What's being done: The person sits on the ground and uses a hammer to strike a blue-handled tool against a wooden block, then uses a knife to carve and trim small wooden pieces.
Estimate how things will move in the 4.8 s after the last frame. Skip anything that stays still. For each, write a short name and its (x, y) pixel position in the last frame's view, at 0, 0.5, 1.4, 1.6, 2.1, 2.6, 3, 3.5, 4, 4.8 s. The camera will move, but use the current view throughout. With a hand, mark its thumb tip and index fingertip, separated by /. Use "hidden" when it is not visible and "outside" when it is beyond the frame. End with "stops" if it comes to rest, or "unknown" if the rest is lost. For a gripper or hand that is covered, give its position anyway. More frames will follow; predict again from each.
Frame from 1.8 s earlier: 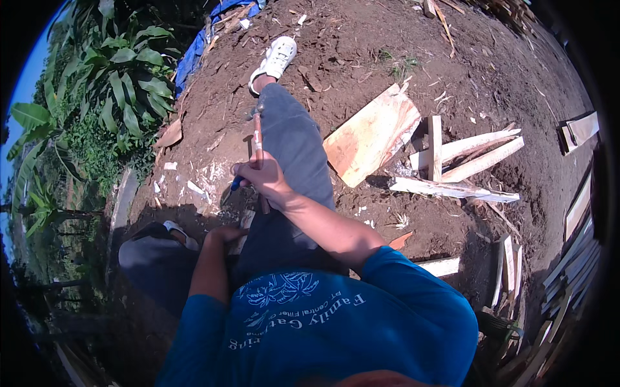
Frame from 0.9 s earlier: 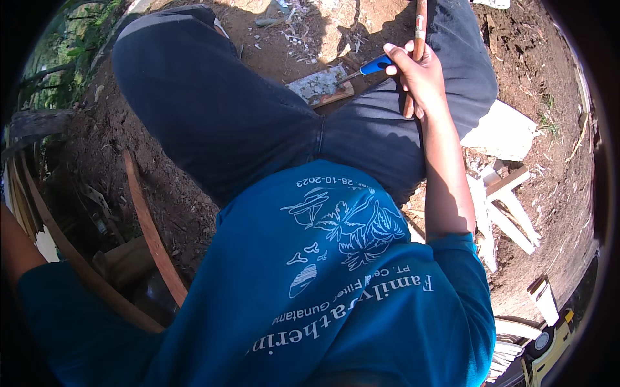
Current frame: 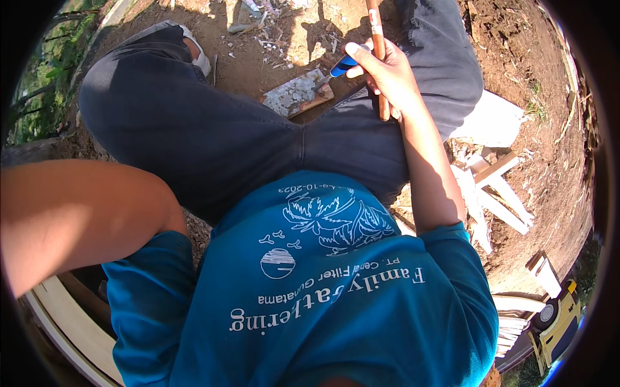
wooden-handled ball-peen hammer: (379, 44) (437, 44) (421, 32) (420, 35) (403, 29) (400, 26) (417, 21) (369, 12) (418, 25) (452, 91)
blue-handled chisel: (340, 68) (379, 52) (368, 47) (369, 49) (357, 44) (353, 45) (358, 41) (337, 38) (330, 40) (333, 50)
paint-stained wooden block: (297, 95) (312, 90) (275, 63) (276, 61) (290, 82) (293, 80) (295, 99) stops
left hand: (300, 27)/(290, 14) (311, 111)/(300, 72) (288, 98)/(262, 53) (292, 77)/(267, 42) (314, 104)/(286, 72) (318, 95)/(289, 58) (324, 104)/(290, 79) (341, 63)/(347, 8) (329, 55)/(339, 35) (329, 66)/(338, 50)
right hand: (347, 50)/(360, 53) (407, 28)/(419, 44) (389, 28)/(397, 42) (385, 29)/(394, 44) (373, 34)/(382, 35) (371, 35)/(376, 35) (387, 34)/(390, 33) (339, 32)/(336, 21) (409, 65)/(398, 43) (421, 131)/(419, 98)

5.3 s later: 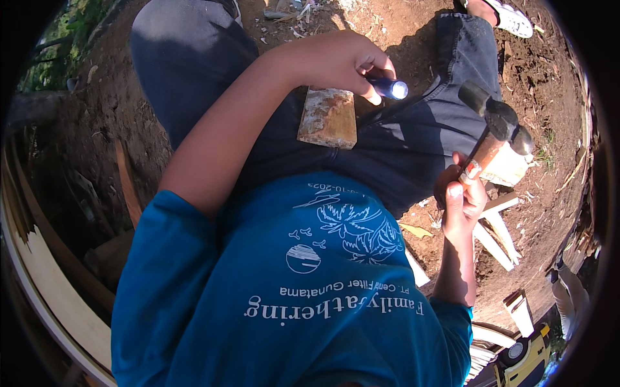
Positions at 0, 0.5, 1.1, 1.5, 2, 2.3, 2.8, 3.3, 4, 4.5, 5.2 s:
wooden-handled ball-peen hammer: (482, 155) (469, 148) (425, 115) (480, 140) (484, 135) (474, 132) (464, 127) (462, 118) (448, 97) (432, 107) (459, 104)
blue-handled chisel: (385, 87) (382, 78) (375, 76) (377, 74) (376, 72) (375, 71) (373, 70) (372, 68) (368, 66) (371, 38) (352, 42)
left hand: (375, 101)/(388, 83) (371, 91)/(382, 73) (365, 88)/(377, 71) (368, 88)/(378, 70) (368, 85)/(377, 68) (366, 82)/(374, 66) (366, 84)/(373, 69) (365, 80)/(373, 66) (362, 75)/(373, 62) (364, 53)/(370, 38) (351, 53)/(361, 34)
right hand: (439, 176)/(440, 145) (436, 181)/(440, 150) (421, 156)/(426, 131) (439, 167)/(446, 138) (439, 163)/(445, 135) (427, 156)/(431, 129) (431, 157)/(436, 129) (430, 148)/(434, 121) (431, 138)/(437, 112) (423, 144)/(428, 120) (441, 141)/(444, 114)

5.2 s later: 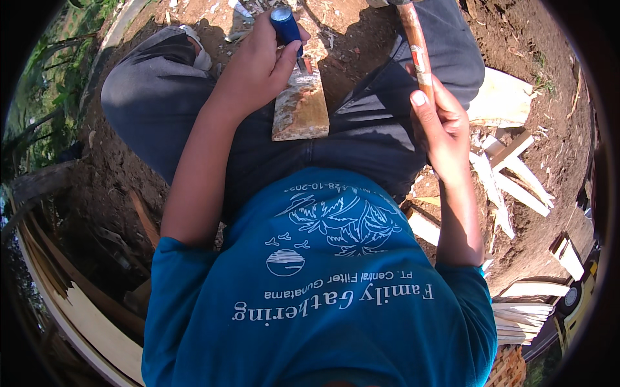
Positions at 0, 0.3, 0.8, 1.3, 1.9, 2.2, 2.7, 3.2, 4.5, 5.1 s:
wooden-handled ball-peen hammer: (417, 50) (416, 50) (365, 51) (354, 57) (383, 65) (373, 66) (369, 65) (365, 65) (371, 75) (371, 77)
blue-handled chisel: (289, 35) (290, 42) (293, 50) (292, 54) (304, 50) (307, 50) (310, 49) (313, 47) (313, 52) (316, 56)
left hand: (293, 45)/(294, 24) (298, 53)/(301, 36) (308, 60)/(299, 42) (306, 62)/(303, 54) (316, 60)/(310, 47) (317, 61)/(314, 47) (317, 60)/(311, 50) (320, 59)/(313, 47) (315, 68)/(317, 52) (318, 73)/(323, 55)
right hand: (412, 95)/(408, 67) (413, 101)/(411, 68) (393, 116)/(386, 76) (383, 104)/(374, 76) (392, 116)/(384, 85) (385, 116)/(378, 87) (387, 112)/(380, 83) (381, 108)/(374, 81) (384, 115)/(379, 91) (388, 115)/(382, 91)

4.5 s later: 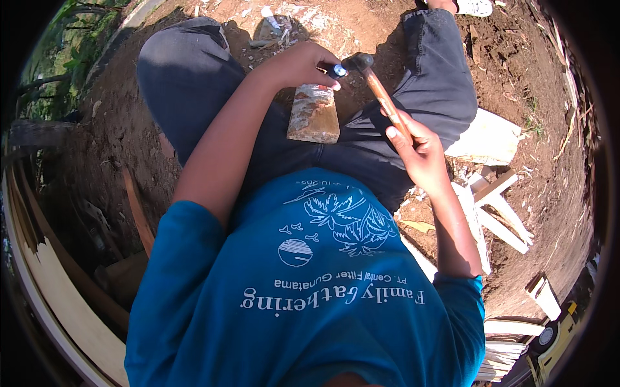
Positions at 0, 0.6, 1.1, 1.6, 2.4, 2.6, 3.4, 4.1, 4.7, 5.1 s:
wooden-handled ball-peen hammer: (382, 97) (381, 99) (382, 103) (386, 98) (387, 87) (368, 93) (406, 91) (387, 90) (410, 93) (397, 95)
blue-handled chisel: (333, 71) (335, 75) (336, 75) (339, 72) (335, 70) (332, 69) (334, 56) (337, 60) (341, 59) (344, 59)
left hand: (333, 85)/(336, 72) (334, 90)/(341, 75) (334, 90)/(337, 76) (336, 86)/(342, 71) (331, 80)/(336, 65) (329, 78)/(334, 64) (331, 57)/(335, 42) (335, 68)/(339, 51) (345, 73)/(349, 60) (346, 65)/(351, 51)
right hand: (387, 132)/(385, 112) (390, 133)/(388, 112) (389, 138)/(390, 117) (390, 131)/(388, 108) (388, 121)/(390, 100) (374, 124)/(375, 106) (403, 124)/(400, 104) (393, 126)/(394, 103) (407, 132)/(407, 106) (407, 134)/(409, 105)

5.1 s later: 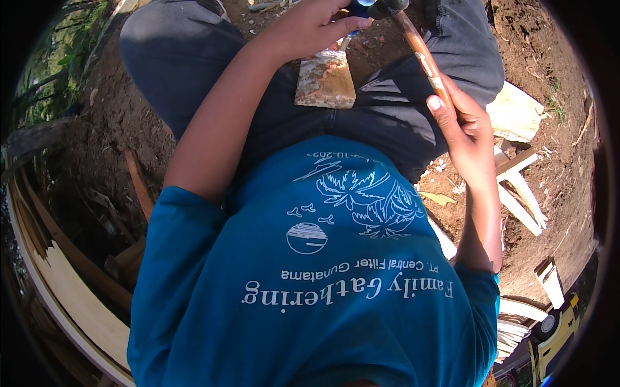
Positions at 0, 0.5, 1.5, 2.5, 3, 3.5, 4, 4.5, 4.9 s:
wooden-handled ball-peen hammer: (422, 56) (416, 62) (414, 53) (470, 27) (475, 24) (537, 145) (453, 210) (460, 205) (460, 205)
blue-handled chisel: (356, 14) (356, 17) (358, 27) outside (331, 68) (329, 58) outside outside outside
paint-stained wooden block: (325, 71) (325, 71) (325, 71) (325, 71) (323, 77) (339, 77) outside outside outside
short pale wooden batten: (443, 241) (443, 241) (443, 241) (443, 241) (443, 241) (443, 241) (443, 241) (485, 248) (517, 190)
left hand: (360, 20)/(364, 5) (359, 25)/(364, 12) (356, 38)/(367, 23) (348, 0)/outside (298, 64)/(337, 61) (305, 64)/(353, 58) (324, 16)/outside (322, 12)/outside outside
right hand: (435, 101)/(435, 69) (428, 102)/(428, 76) (421, 92)/(419, 67) (461, 49)/(449, 28) (473, 32)/(457, 16) (518, 144)/(519, 140) (440, 222)/(451, 214) (420, 229)/(442, 215) (485, 210)/(496, 199)

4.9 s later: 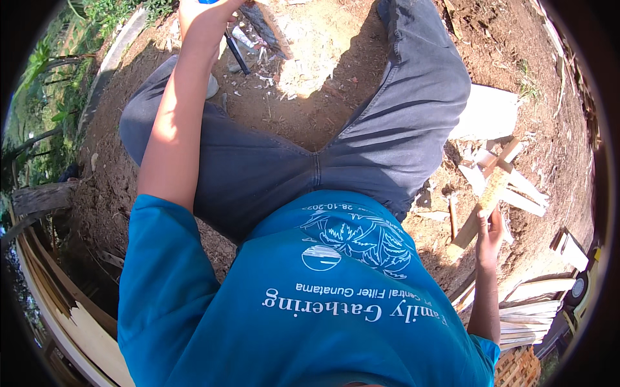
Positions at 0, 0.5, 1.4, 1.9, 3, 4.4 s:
blue-handled chisel: (207, 2) outside outside outside (203, 6) (311, 67)
paint-stained wooden block: (257, 21) (191, 26) (248, 3) outside outside (290, 81)
short pale wooden batten: (484, 205) (304, 35) (286, 73) (285, 77) (272, 73) (272, 73)
wide flat wooden board: (484, 113) (484, 113) (484, 113) (484, 113) (532, 97) (315, 62)
left hand: outside outside outside outside (254, 2)/outside (313, 87)/(306, 61)
right hand: (477, 214)/(487, 199) (295, 20)/(318, 18) (280, 102)/(298, 72) (284, 85)/(299, 68) (529, 117)/(532, 125) (380, 31)/(376, 32)

